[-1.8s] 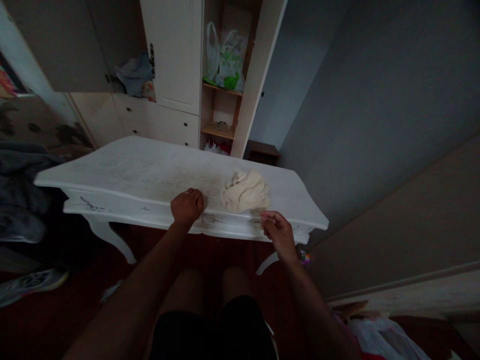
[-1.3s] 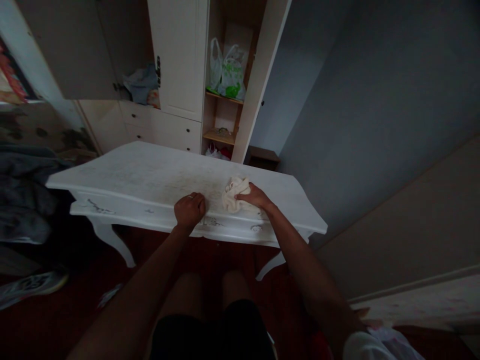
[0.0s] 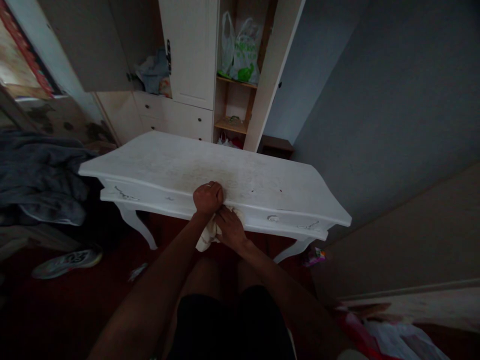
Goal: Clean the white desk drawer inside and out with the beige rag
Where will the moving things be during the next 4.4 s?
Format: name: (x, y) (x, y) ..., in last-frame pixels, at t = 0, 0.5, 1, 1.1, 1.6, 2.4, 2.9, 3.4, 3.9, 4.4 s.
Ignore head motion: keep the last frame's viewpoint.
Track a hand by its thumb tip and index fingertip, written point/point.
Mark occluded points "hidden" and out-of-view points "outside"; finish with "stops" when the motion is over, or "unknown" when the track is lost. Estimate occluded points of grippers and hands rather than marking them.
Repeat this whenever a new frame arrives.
beige rag: (211, 231) (215, 243) (256, 242) (262, 243) (299, 243) (252, 230) (231, 239) (273, 241) (304, 239) (292, 239)
right hand: (216, 232)/(211, 217) (222, 241)/(221, 221) (259, 245)/(259, 225) (266, 246)/(266, 227) (306, 249)/(304, 230) (261, 235)/(258, 219) (241, 239)/(237, 223) (283, 246)/(281, 228) (315, 245)/(321, 228) (304, 241)/(307, 228)

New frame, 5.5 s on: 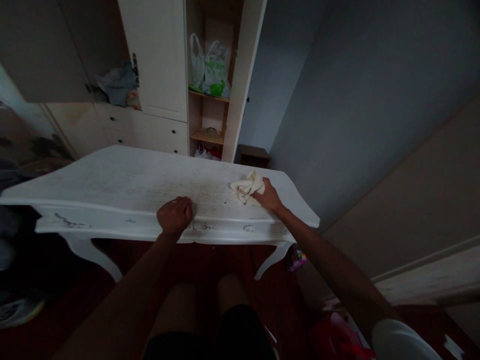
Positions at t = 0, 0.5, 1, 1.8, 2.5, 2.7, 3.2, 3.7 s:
left hand: (188, 203)/(190, 204) (187, 203)/(190, 203) (187, 203)/(189, 202) (186, 203)/(189, 202) (183, 201)/(189, 198) (196, 213)/(203, 210) (244, 228)/(249, 231) (250, 233)/(254, 236)
right hand: (250, 191)/(258, 179) (278, 179)/(279, 173) (304, 183)/(296, 189) (297, 187)/(290, 194) stops

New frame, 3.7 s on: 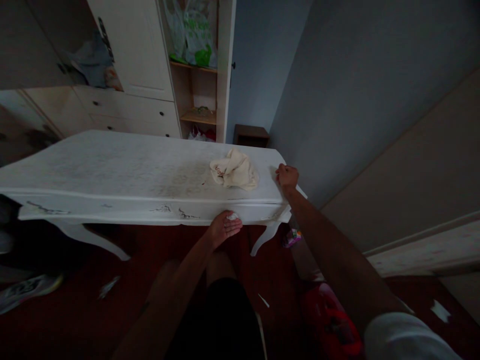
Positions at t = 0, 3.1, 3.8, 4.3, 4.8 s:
beige rag: (234, 170) (233, 242) (225, 228) (221, 219) hidden
white desk drawer: (234, 212) (234, 262) (226, 263) (235, 260) (240, 258)
left hand: (232, 214)/(237, 217) (236, 311)/(242, 305) (240, 324)/(244, 318) (233, 321)/(247, 317) (235, 326)/(246, 317)
right hand: (281, 166)/(275, 173) (241, 254)/(227, 239) unknown

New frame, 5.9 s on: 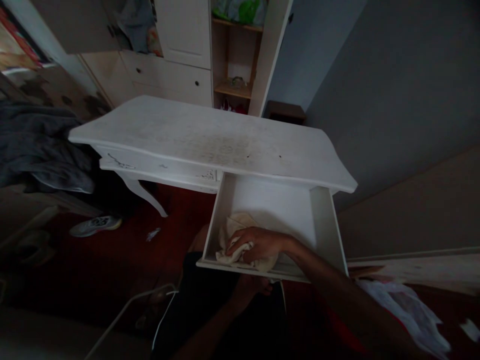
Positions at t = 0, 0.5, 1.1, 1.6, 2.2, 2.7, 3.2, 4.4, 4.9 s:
beige rag: (244, 244) (297, 243) (290, 210) (285, 205) (251, 196) (239, 196) (240, 225) (247, 236) (295, 243)
white desk drawer: (273, 227) (263, 228) (263, 230) (266, 227) (271, 230) (274, 228) (277, 227) stops
right hand: (244, 261)/(226, 259) (297, 253)/(289, 243) (293, 194)/(294, 194) (288, 187)/(288, 187) (250, 181)/(252, 182) (226, 185)/(229, 180) (219, 230)/(222, 217) (234, 250)/(229, 257) (278, 260)/(268, 264)

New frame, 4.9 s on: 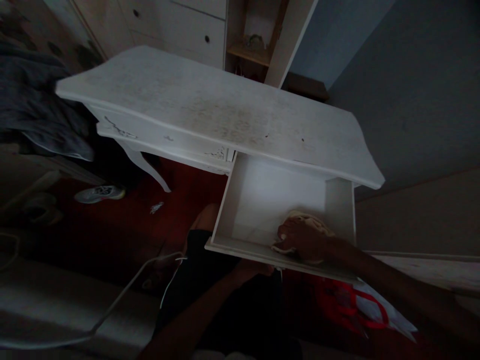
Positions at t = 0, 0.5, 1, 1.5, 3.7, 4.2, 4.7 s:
beige rag: (304, 234) (315, 228) (304, 211) (303, 199) hidden (300, 197) (298, 217)
white desk drawer: (287, 213) (276, 214) (269, 217) (266, 219) (260, 222) stops
left hand: (274, 271)/(270, 268) (272, 271)/(267, 267) (271, 263)/(269, 262) (265, 259)/(270, 263) (264, 259)/(266, 256) unknown
right hand: (284, 248)/(273, 250) (310, 243)/(295, 238) (304, 214)/(310, 199) (301, 190)/(308, 192) unknown

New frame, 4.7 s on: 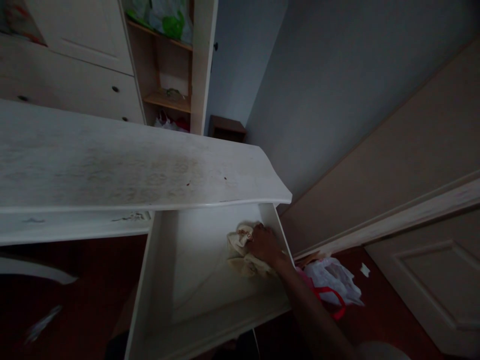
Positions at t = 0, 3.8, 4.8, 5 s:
beige rag: (247, 252) (192, 267) (195, 289) (195, 292)
white desk drawer: (211, 277) (229, 267) (232, 261) (233, 259)
left hand: (225, 326)/(230, 318) (228, 325)/(234, 314) (228, 338)/(236, 333) (228, 339)/(236, 333)
right hand: (249, 239)/(251, 236) (174, 271)/(166, 264) (177, 329)/(163, 340) (173, 330)/(153, 341)

